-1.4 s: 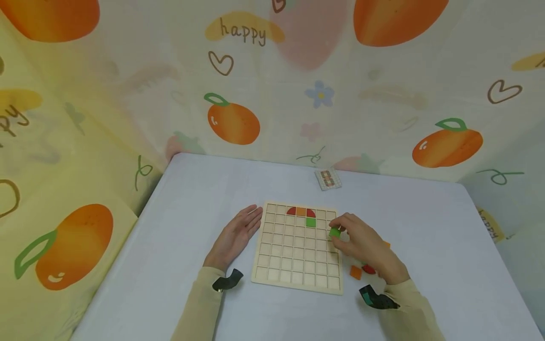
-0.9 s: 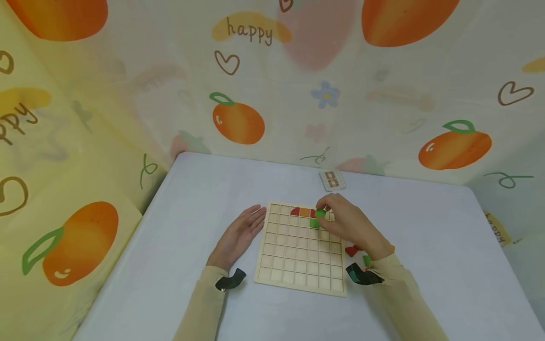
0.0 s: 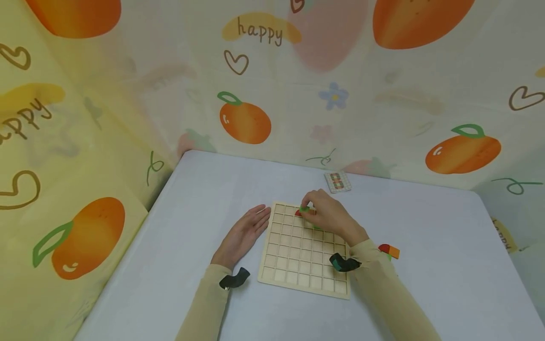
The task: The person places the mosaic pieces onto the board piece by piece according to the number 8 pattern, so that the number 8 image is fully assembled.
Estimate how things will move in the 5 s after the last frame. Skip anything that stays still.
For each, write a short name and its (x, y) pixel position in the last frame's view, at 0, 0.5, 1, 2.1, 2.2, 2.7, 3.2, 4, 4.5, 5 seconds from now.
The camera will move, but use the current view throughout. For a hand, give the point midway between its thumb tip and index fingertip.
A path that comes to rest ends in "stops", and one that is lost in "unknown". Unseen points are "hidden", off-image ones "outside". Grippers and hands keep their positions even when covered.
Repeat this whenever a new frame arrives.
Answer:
green square tile: (304, 210) (300, 215) (299, 219) stops
right hand: (297, 212) (293, 217) (291, 221) (293, 221) (294, 220) (309, 215) (338, 217) (356, 231) (356, 239) (354, 245)

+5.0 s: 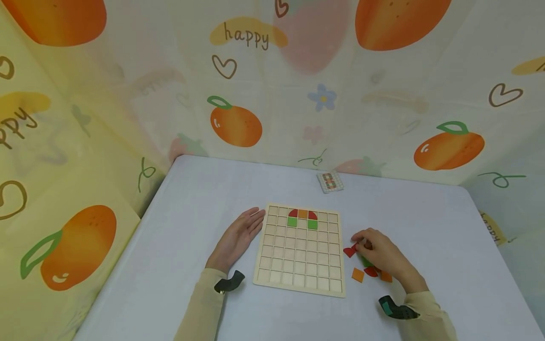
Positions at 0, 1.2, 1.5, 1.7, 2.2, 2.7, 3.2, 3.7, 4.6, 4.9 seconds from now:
red quarter-circle tile: (356, 247) (357, 246) (359, 239) (359, 237) (354, 234) (346, 229) (335, 227) (323, 224) (312, 233) (311, 233)
right hand: (347, 243) (346, 247) (348, 242) (350, 238) (346, 234) (340, 227) (329, 223) (320, 223) (310, 230) (310, 230)

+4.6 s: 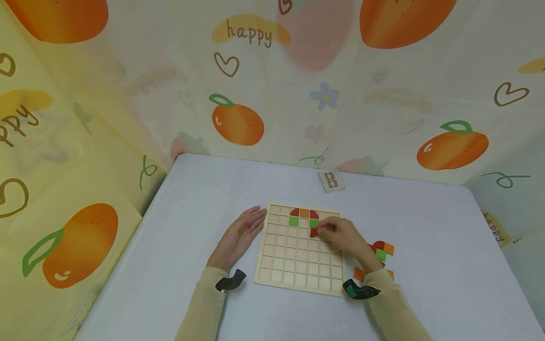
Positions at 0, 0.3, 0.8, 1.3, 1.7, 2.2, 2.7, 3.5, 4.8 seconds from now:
right hand: (312, 229) (311, 230) (310, 231) (310, 230) (314, 221) (326, 211) (342, 214) (348, 234) (347, 252)

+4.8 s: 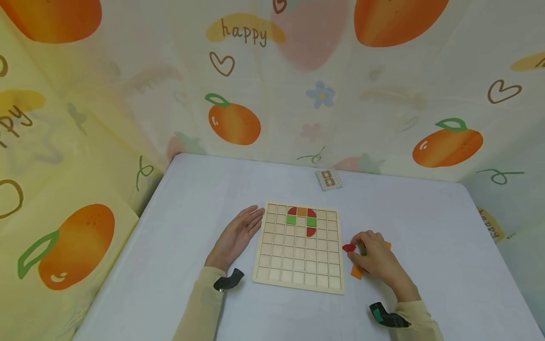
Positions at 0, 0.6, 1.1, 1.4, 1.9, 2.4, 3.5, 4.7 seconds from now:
red quarter-circle tile: (348, 247) (349, 240) (339, 230) (330, 226) (311, 225) (295, 224) (291, 229) (291, 229)
right hand: (344, 249) (341, 242) (330, 230) (322, 225) (307, 224) (293, 222) (289, 227) (295, 218)

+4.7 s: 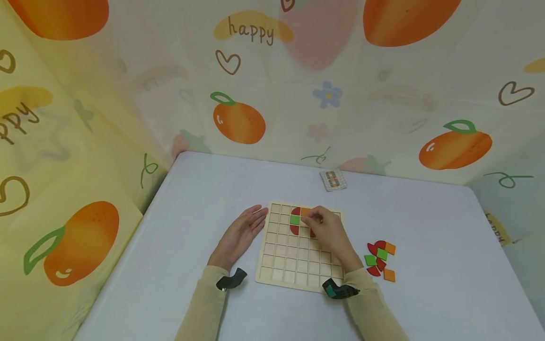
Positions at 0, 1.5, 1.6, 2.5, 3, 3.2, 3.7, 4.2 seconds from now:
right hand: (299, 219) (350, 219) (357, 221) (379, 230) (382, 238) (380, 241) (374, 245) (376, 242)

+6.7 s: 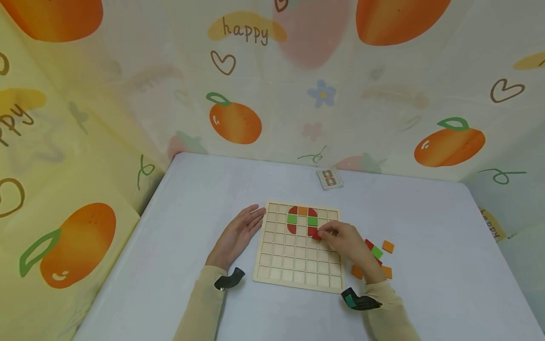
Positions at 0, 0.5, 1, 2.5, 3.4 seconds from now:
right hand: (314, 233) (309, 238) (308, 240) (323, 230) (345, 222)

